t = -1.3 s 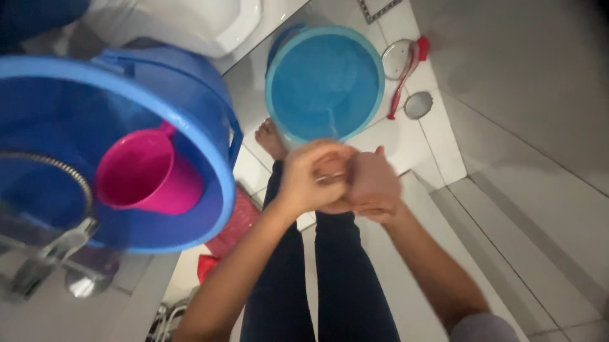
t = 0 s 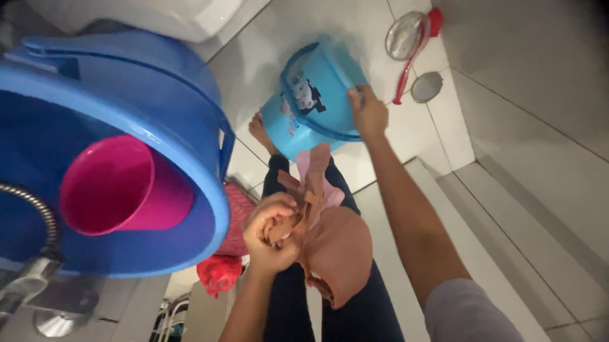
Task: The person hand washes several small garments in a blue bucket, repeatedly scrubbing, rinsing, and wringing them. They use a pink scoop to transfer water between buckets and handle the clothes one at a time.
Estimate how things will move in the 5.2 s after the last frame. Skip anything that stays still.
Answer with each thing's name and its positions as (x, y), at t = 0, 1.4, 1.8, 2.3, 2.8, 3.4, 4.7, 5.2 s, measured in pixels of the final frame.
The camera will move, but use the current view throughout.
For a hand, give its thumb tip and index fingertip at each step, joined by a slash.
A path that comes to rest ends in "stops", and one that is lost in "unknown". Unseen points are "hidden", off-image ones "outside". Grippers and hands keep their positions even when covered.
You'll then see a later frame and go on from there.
small light blue bucket: (314, 100) (328, 73) (324, 78) (293, 126) stops
pink water scoop: (124, 187) (124, 187) (124, 187) (124, 187) (126, 196) (95, 154) (109, 289) (368, 182)
brownish-pink bra: (328, 242) (335, 225) (344, 120) (299, 86) stops
light pink and grey underwear: (324, 188) (322, 168) (307, 64) (297, 69) stops
left hand: (292, 230)/(288, 209) (295, 220)/(285, 196) (323, 146)/(305, 121) (173, 262)/(118, 243) (170, 272)/(126, 253) (196, 252)/(191, 239) (214, 256)/(190, 243) (241, 237)/(203, 222)
right hand: (349, 92)/(358, 90) (304, 139)/(323, 131) (286, 131)/(286, 123) (160, 217)/(124, 203) (139, 151)/(147, 139) (117, 128)/(130, 108) outside/(203, 334) (404, 243)/(407, 236)

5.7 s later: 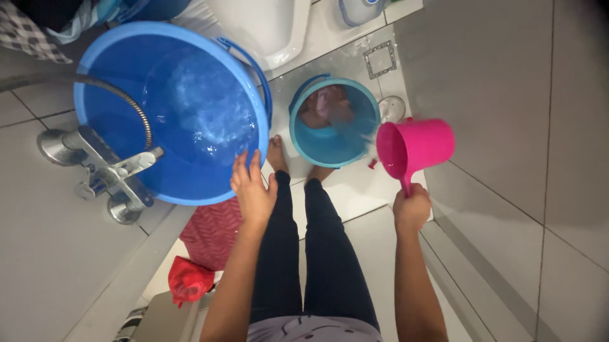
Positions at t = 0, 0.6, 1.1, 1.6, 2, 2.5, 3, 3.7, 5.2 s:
pink water scoop: (415, 146) (343, 114) (174, 90) (151, 105) (186, 106) (280, 161) (390, 163) (306, 114) (288, 170)
left hand: (273, 176)/(256, 151) (242, 189)/(231, 171) (230, 195)/(222, 182) (227, 195)/(220, 185) (230, 194)/(222, 183) (231, 195)/(225, 180) (235, 196)/(229, 178) (231, 198)/(222, 179) (229, 200)/(221, 182)
right hand: (405, 190)/(407, 190) (353, 168)/(354, 169) (220, 125)/(220, 113) (188, 125)/(199, 140) (228, 140)/(234, 154) (315, 225)/(310, 214) (381, 205)/(384, 201) (305, 186)/(303, 173) (341, 238)/(338, 214)

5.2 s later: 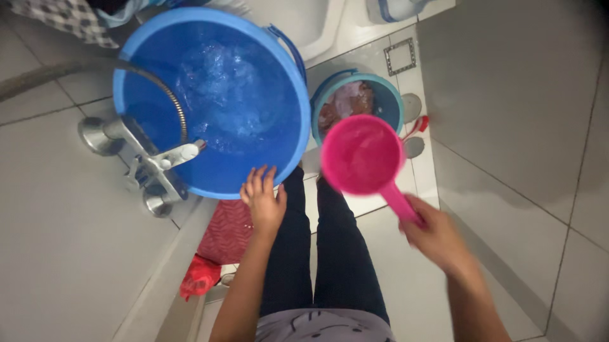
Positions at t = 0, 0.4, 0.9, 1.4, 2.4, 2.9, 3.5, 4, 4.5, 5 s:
pink water scoop: (362, 155) (429, 144) (305, 153) (248, 88) stops
light pink and grey underwear: (348, 96) (348, 96) (348, 96) (348, 96) (344, 124) (352, 130) (336, 128) (364, 142) (383, 152) (415, 161)
left hand: (281, 186)/(274, 168) (289, 187)/(282, 168) (312, 192)/(288, 169) (294, 136)/(270, 116) (337, 134)/(336, 129) (341, 137)/(335, 135) (331, 139)/(331, 138) (351, 116)/(369, 123) (377, 151)/(384, 155) (416, 171)/(401, 155)
right hand: (407, 224)/(400, 200) (413, 194)/(420, 180) (345, 230)/(339, 212) (349, 125)/(342, 132) (340, 103)/(344, 93) (353, 161)/(356, 143) (332, 117)/(340, 115) (366, 164)/(369, 165) (397, 103)/(386, 105) (410, 141)/(414, 139)

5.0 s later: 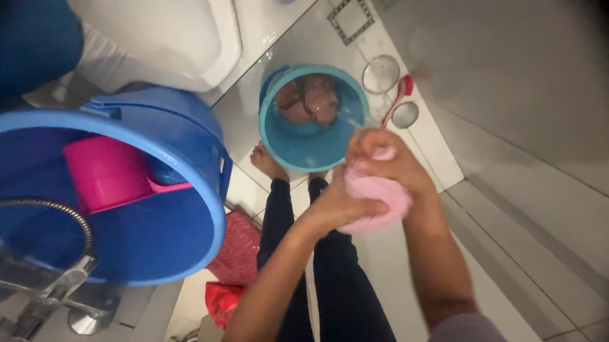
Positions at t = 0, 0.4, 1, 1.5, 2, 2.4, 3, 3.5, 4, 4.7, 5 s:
light pink and grey underwear: (375, 195) (365, 150) (443, 271) (435, 278) (379, 236) (342, 197) (320, 175) (294, 176) (266, 174) outside outside
left hand: (380, 207)/(366, 169) (376, 176)/(345, 136) (431, 264)/(428, 218) outside/(470, 330) (394, 259)/(393, 257) (377, 212)/(374, 212) (307, 172)/(293, 157) (292, 185)/(275, 162) (270, 179)/(242, 165) outside outside
right hand: (359, 169)/(367, 160) (346, 158)/(366, 146) (507, 296)/(485, 277) (411, 232)/(424, 227) (356, 213)/(366, 213) (322, 176)/(333, 176) (346, 184)/(355, 141) (315, 184)/(312, 163) (298, 171)/(290, 151) outside outside

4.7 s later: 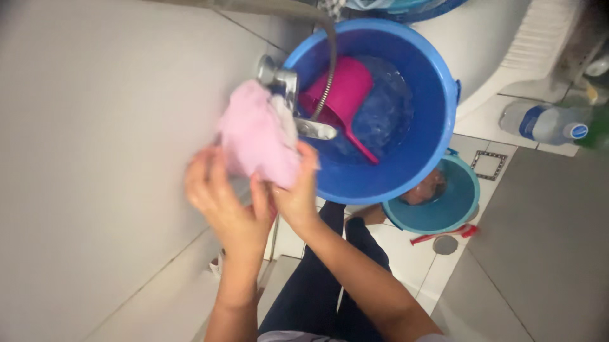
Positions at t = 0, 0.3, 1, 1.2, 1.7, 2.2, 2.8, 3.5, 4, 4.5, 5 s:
small light blue bucket: (433, 194) (433, 194) (433, 194) (433, 194) (433, 194) (433, 194) (433, 194) (433, 194) (433, 194) (426, 205) (447, 203)
brownish-pink bra: (424, 187) (424, 187) (424, 187) (425, 200) (441, 203) (467, 232) (498, 238) (521, 265) (440, 233) (408, 230) (415, 230)
light pink and grey underwear: (259, 133) (252, 122) hidden hidden hidden hidden hidden hidden hidden hidden hidden
left hand: (263, 176)/(230, 152) (285, 174)/(254, 143) (424, 233)/(427, 227) (411, 213)/(411, 209) (412, 191)/(402, 206) (459, 205)/(459, 212) (490, 254)/(482, 257) (500, 288)/(489, 288) (445, 239)/(436, 239) (397, 243)/(396, 223) (407, 249)/(399, 220)
right hand: (270, 177)/(293, 144) (278, 177)/(283, 143) (431, 218)/(431, 216) (413, 215)/(417, 204) (418, 219)/(425, 218) (450, 268)/(456, 268) (536, 231)/(533, 213) (521, 249)/(531, 248) (449, 214)/(452, 214) (394, 242)/(404, 228) (424, 230)/(424, 226)

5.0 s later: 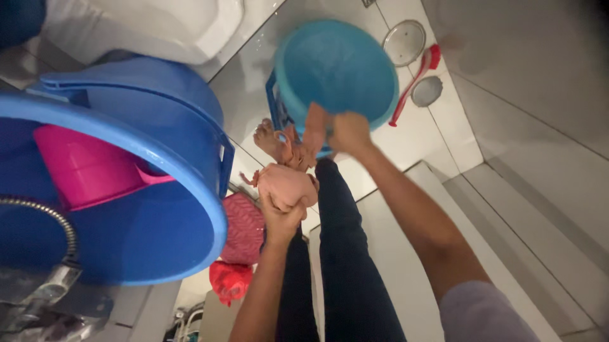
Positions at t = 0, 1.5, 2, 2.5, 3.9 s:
small light blue bucket: (335, 78) (346, 116) (369, 142) (416, 217) outside
brownish-pink bra: (288, 179) (301, 201) (303, 208) (412, 113) outside
left hand: (302, 202)/(274, 175) (316, 227)/(300, 203) (323, 266)/(275, 234) outside (117, 310)/(78, 306)
right hand: (330, 137)/(330, 130) (383, 58)/(398, 59) (400, 84)/(413, 96) (429, 303)/(416, 299) (193, 76)/(173, 71)

